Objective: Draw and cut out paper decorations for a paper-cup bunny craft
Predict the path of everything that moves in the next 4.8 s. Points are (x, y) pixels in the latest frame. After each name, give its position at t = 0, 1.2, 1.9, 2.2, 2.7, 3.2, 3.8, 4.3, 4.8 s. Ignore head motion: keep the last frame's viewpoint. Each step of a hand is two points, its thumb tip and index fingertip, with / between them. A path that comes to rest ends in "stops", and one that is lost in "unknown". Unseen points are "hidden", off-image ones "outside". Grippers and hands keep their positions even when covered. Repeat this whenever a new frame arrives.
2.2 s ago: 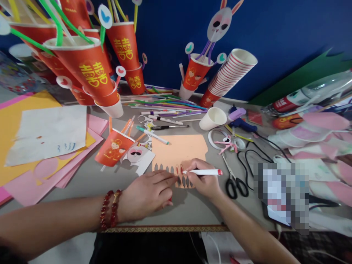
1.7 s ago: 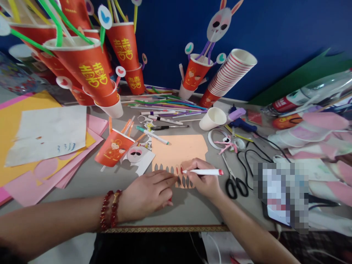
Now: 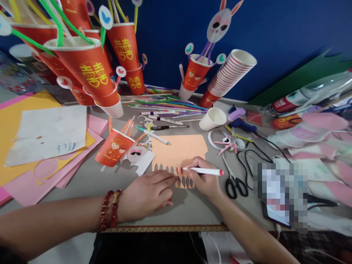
right hand: (189, 167)/(191, 173) (186, 170)/(187, 174) (183, 168)/(184, 172) (184, 169)/(185, 173) (183, 169)/(184, 172) (183, 169)/(184, 172) (186, 168)/(187, 173) (184, 170)/(184, 170) (184, 170)/(184, 172)

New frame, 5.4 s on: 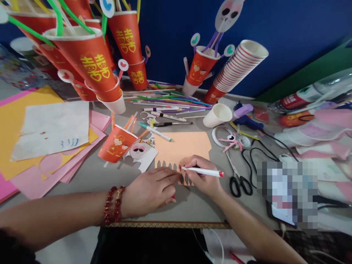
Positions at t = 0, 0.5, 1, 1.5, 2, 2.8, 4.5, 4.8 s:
white marker with red end: (203, 171) (203, 171) (202, 171) (203, 171) (210, 166) (228, 178) (244, 171) (232, 166)
red marker cap: (173, 199) (173, 200) (173, 199) (173, 199) (171, 200) (176, 188) hidden hidden
left hand: (175, 198)/(172, 192) (176, 199)/(172, 192) (175, 198)/(172, 191) (175, 198)/(172, 192) (174, 197)/(171, 192) (183, 194)/(183, 191) (226, 176)/(214, 170) (236, 170)/(224, 170)
right hand: (187, 167)/(188, 171) (187, 167)/(188, 172) (187, 168)/(189, 174) (187, 168)/(189, 173) (194, 164)/(195, 168) (213, 174)/(209, 175) (251, 168)/(219, 163) (256, 169)/(229, 158)

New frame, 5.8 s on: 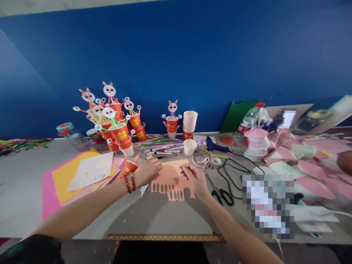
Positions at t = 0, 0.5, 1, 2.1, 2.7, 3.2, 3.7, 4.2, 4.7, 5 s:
peach paper sheet with cutouts: (172, 179) (172, 179) (173, 178) (168, 173) (165, 169) (153, 159) (157, 163) stops
black-handled scissors: (217, 191) (217, 191) (217, 191) (220, 193) (220, 205) (181, 205) (175, 196) (174, 192) stops
left hand: (160, 173)/(162, 171) (164, 162)/(165, 157) (158, 168)/(159, 169) (158, 179)/(163, 181) (155, 175)/(160, 180) (147, 168)/(153, 173) (147, 172)/(154, 178) (148, 175)/(155, 184) stops
right hand: (184, 168)/(181, 170) (173, 202)/(173, 196) (176, 199)/(176, 201) (225, 202)/(225, 196) (220, 206)/(222, 207) (178, 211)/(182, 216) (172, 199)/(173, 203) (171, 194)/(170, 200) stops

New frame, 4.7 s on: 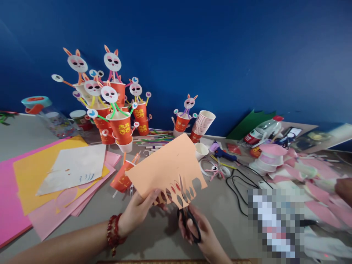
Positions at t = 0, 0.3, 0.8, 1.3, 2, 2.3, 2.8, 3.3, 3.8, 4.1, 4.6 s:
peach paper sheet with cutouts: (168, 170) (168, 169) (168, 170) (168, 170) (169, 172) (169, 173) (171, 175) (173, 178) (175, 181) (175, 182) (177, 186)
black-handled scissors: (185, 208) (185, 207) (185, 207) (185, 208) (186, 211) (187, 213) (189, 216) (190, 218) (190, 221) (190, 223) (192, 224)
left hand: (160, 189)/(166, 200) (161, 190)/(166, 200) (162, 190)/(167, 199) (161, 190)/(167, 199) (161, 191)/(167, 201) (161, 191)/(167, 203) (161, 192)/(168, 203) (162, 193)/(166, 205) (165, 193)/(166, 211) stops
right hand: (187, 217)/(181, 220) (187, 218)/(181, 221) (186, 217)/(182, 219) (186, 218)/(181, 219) (188, 220)/(186, 227) (189, 223)/(188, 229) (191, 226)/(191, 231) (194, 229)/(193, 233) (194, 231)/(195, 237) (194, 234)/(197, 240) (197, 235)/(198, 241)

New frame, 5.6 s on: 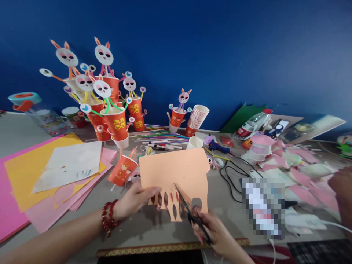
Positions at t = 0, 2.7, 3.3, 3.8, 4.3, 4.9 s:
left hand: (163, 187)/(163, 200) (177, 194)/(173, 212) (177, 193)/(173, 214) unknown
right hand: (192, 221)/(200, 232) (190, 224)/(193, 226) (186, 223)/(190, 224) (186, 226)/(191, 224) (186, 223)/(191, 223) (188, 222)/(192, 223)

